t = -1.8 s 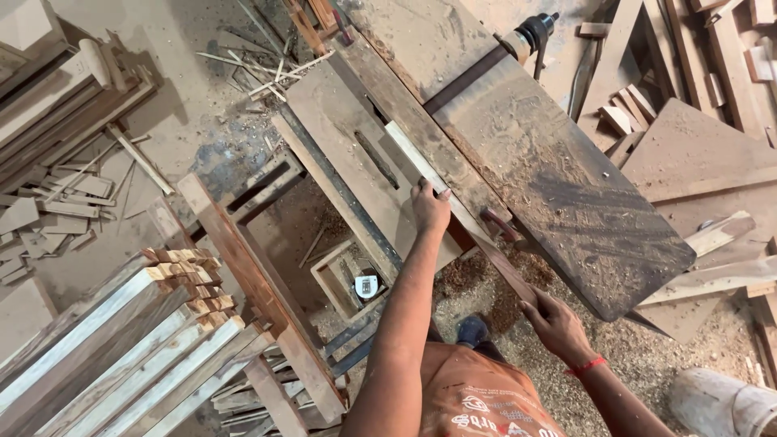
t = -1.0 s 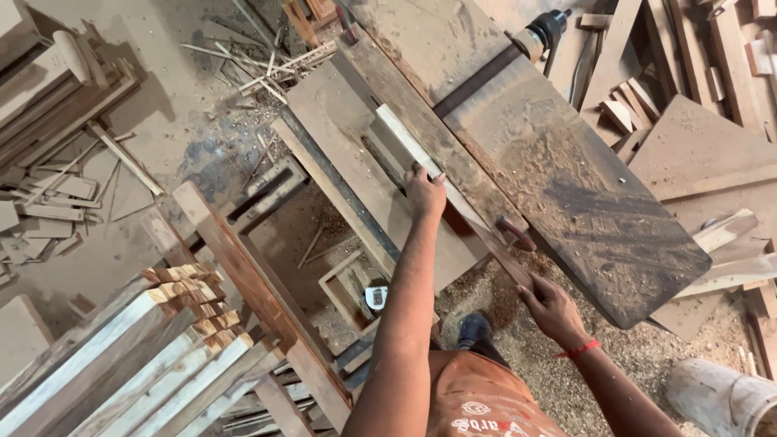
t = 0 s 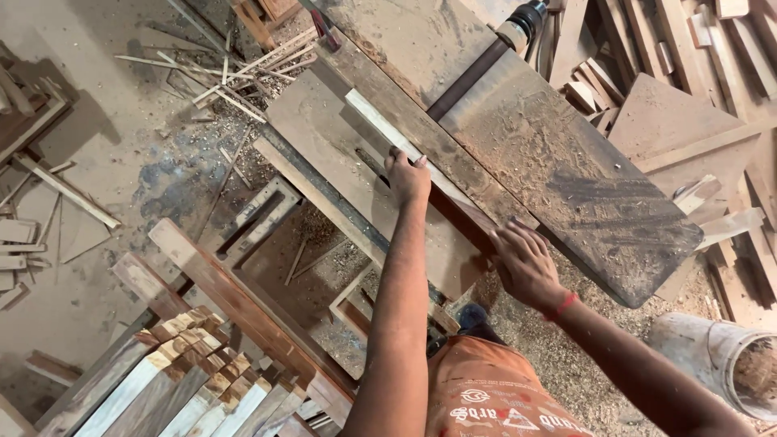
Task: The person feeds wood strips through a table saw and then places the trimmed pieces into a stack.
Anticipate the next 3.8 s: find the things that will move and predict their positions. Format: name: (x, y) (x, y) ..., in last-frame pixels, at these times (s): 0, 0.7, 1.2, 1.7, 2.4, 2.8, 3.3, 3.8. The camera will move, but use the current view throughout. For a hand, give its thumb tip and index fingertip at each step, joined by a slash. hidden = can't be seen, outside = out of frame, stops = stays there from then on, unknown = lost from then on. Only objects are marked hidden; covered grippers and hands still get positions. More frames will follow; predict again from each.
pale and brown wood strip: (435, 177) (421, 167) (410, 149) (401, 145) (391, 127) (386, 123) (395, 131) (392, 130)
left hand: (424, 156)/(398, 148) (409, 147)/(391, 144) (402, 134)/(383, 128) (393, 131)/(371, 124) (387, 115)/(367, 109) (384, 125)/(350, 118) (336, 343)/(313, 332) (366, 372)/(343, 363)
right hand: (497, 257)/(496, 231) (486, 238)/(473, 207) (479, 225)/(463, 194) (468, 218)/(452, 188) (452, 198)/(440, 167) (438, 185)/(429, 157) (432, 174)/(416, 144) (421, 166)/(405, 136)

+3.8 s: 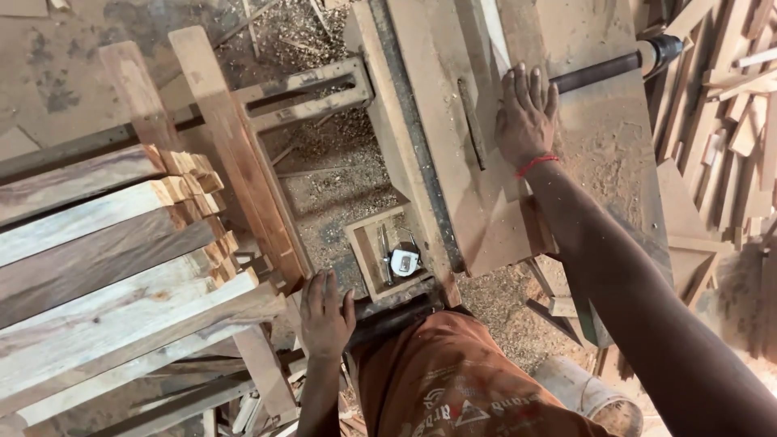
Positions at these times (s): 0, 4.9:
pale and brown wood strip: (501, 58) (489, 15)
right hand: (504, 113)/(510, 72) (491, 57)/(495, 24)

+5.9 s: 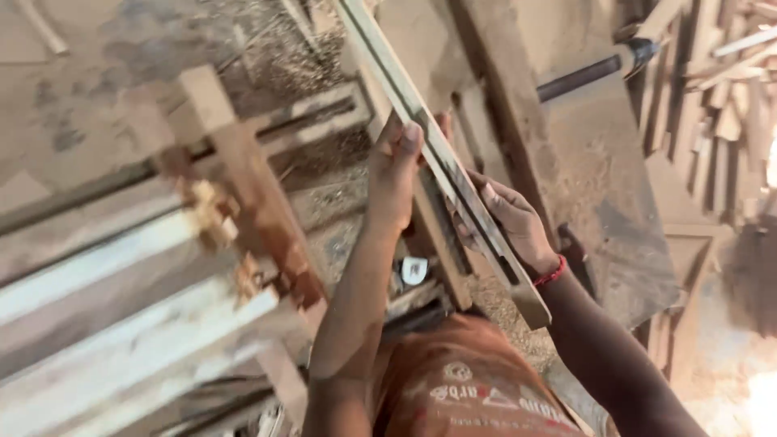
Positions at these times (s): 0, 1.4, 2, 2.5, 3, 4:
pale and brown wood strip: (427, 136) outside (289, 425) (278, 404) (284, 391) hidden
left hand: (409, 121)/(405, 89) outside (303, 414)/(308, 417) (295, 393)/(305, 397) (304, 383)/(311, 386) (313, 404)/(301, 403)
right hand: (491, 185)/(456, 167) outside (370, 395)/(357, 373) (344, 362)/(338, 336) (343, 355)/(336, 330) (202, 346)/(151, 331)

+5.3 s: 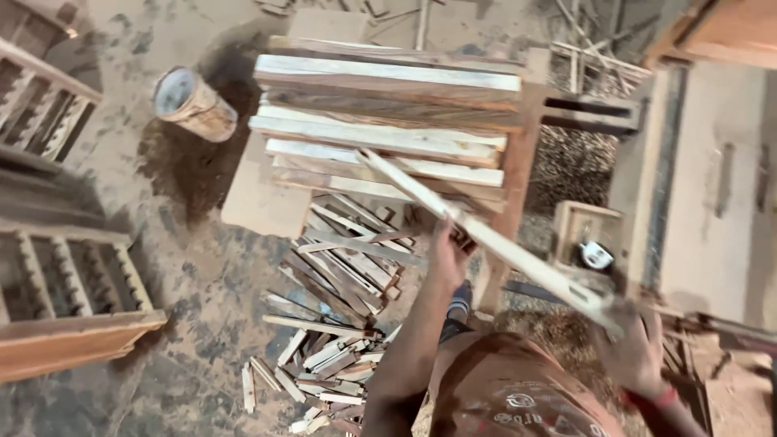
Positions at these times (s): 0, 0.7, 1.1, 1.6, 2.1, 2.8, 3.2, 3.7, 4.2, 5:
pale cream wood strip: (489, 240) (657, 359) (672, 397) (659, 379) (667, 360) (673, 350) (675, 342) (677, 332) (680, 318) (690, 296)
left hand: (448, 222)/(461, 226) (707, 371)/(689, 363) (746, 422)/(716, 393) (722, 352)/(701, 317) (713, 318)/(706, 295) (715, 305)/(710, 287) (716, 297)/(707, 280) (720, 285)/(709, 271) (725, 273)/(713, 258) (739, 251)/(728, 236)
right hand: (592, 320)/(607, 308) outside outside outside outside outside outside outside (679, 433)/(652, 430) (694, 409)/(667, 409)

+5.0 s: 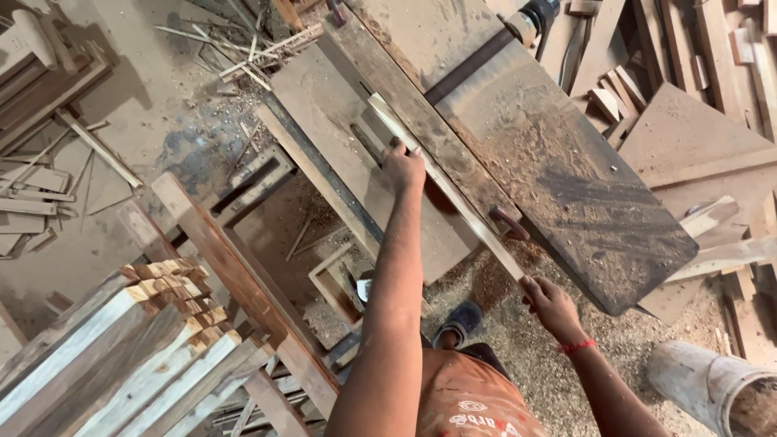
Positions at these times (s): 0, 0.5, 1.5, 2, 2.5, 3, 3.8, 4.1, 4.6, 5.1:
pale cream wood strip: (449, 189) (445, 178) (430, 167) (428, 158) (427, 156) (426, 143) (425, 159) (430, 157) (415, 142) (403, 125)
left hand: (418, 148)/(404, 141) (416, 140)/(404, 136) (408, 138)/(394, 131) (405, 130)/(394, 126) (402, 124)/(390, 120) (400, 132)/(380, 123) (368, 340)/(352, 328) stops
right hand: (526, 280)/(521, 289) (523, 270)/(520, 279) (482, 228)/(466, 202) (474, 231)/(462, 194) (476, 216)/(459, 189) (470, 208)/(459, 181) (447, 186)/(437, 157) (442, 180)/(433, 150) (425, 160)/(415, 131) (412, 141)/(403, 111)

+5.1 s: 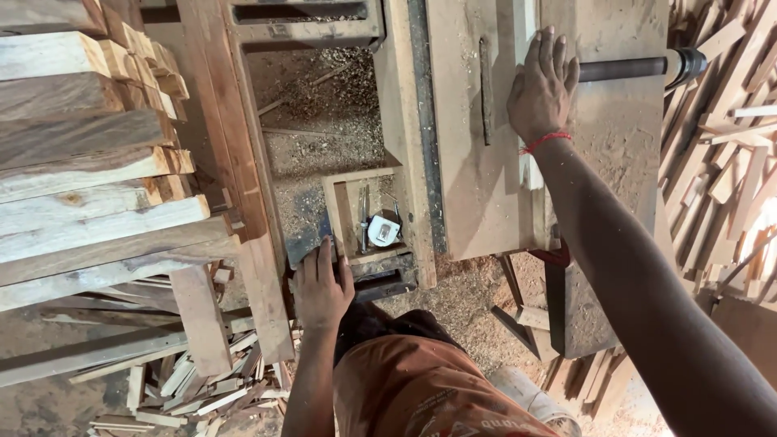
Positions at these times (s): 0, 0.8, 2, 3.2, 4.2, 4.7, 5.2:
pale cream wood strip: (528, 51) (526, 38) (528, 34) (528, 32) (529, 24) stops
right hand: (523, 76)/(541, 35) (519, 52)/(539, 11) (518, 44)/(537, 3) (517, 34)/outside (522, 24)/outside stops

